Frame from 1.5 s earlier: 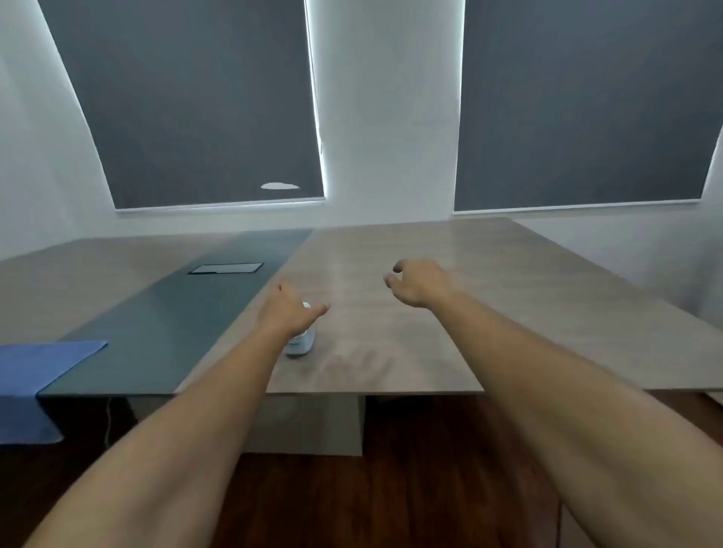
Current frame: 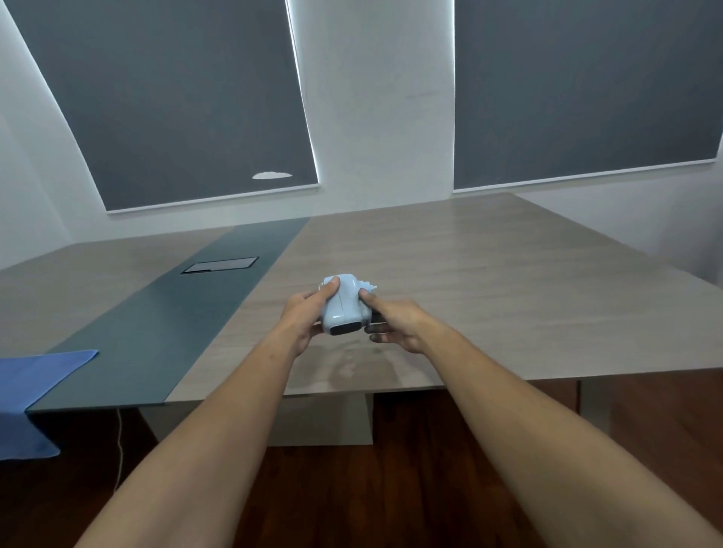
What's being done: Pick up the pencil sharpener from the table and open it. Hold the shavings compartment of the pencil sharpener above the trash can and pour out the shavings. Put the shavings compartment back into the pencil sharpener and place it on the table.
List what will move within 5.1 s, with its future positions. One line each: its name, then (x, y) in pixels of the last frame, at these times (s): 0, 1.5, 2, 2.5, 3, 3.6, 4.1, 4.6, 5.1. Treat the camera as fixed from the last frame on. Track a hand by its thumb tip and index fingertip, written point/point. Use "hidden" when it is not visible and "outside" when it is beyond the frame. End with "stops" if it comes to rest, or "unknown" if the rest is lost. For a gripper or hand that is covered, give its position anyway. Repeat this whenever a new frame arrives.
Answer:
light blue pencil sharpener: (346, 304) (359, 314) stops
translucent shavings compartment: hidden outside outside outside outside outside outside outside (485, 350)
left hand: (339, 280)/(341, 293) (709, 358)/(658, 347) outside outside outside outside outside (636, 423)/(617, 423) (412, 317)/(403, 312)
right hand: (359, 292)/(358, 311) outside outside outside outside outside outside (721, 441)/outside (475, 317)/(494, 342)

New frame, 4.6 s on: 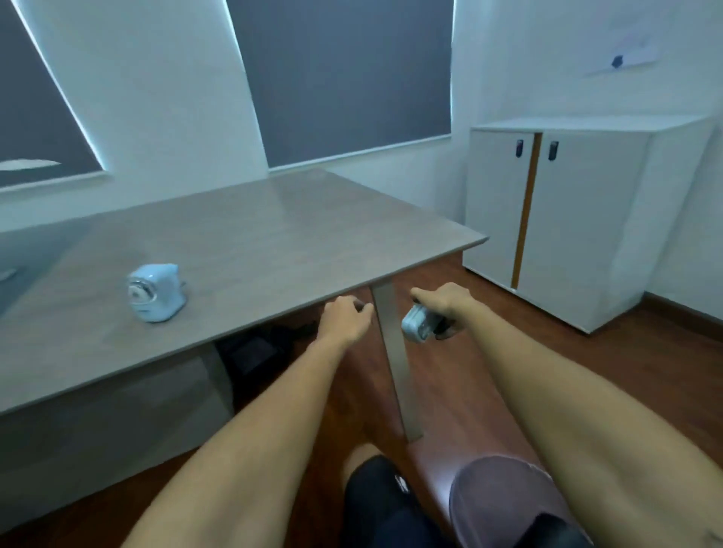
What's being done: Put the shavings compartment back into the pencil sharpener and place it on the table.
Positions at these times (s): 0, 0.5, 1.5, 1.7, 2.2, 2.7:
light blue pencil sharpener: (156, 293) (156, 293) (138, 280) (140, 275) (136, 272) (39, 319)
translucent shavings compartment: (420, 323) (257, 282) (175, 263) (175, 267) hidden hidden
left hand: (369, 303)/(365, 309) (181, 269)/(177, 269) (114, 269)/(123, 278) (118, 263)/(125, 272) (120, 262)/(107, 268) (51, 310)/(7, 310)
right hand: (406, 296)/(425, 315) (241, 255)/(266, 274) (176, 247)/(186, 264) (169, 252)/(182, 268) (140, 262)/(153, 277) (138, 270)/(152, 280)

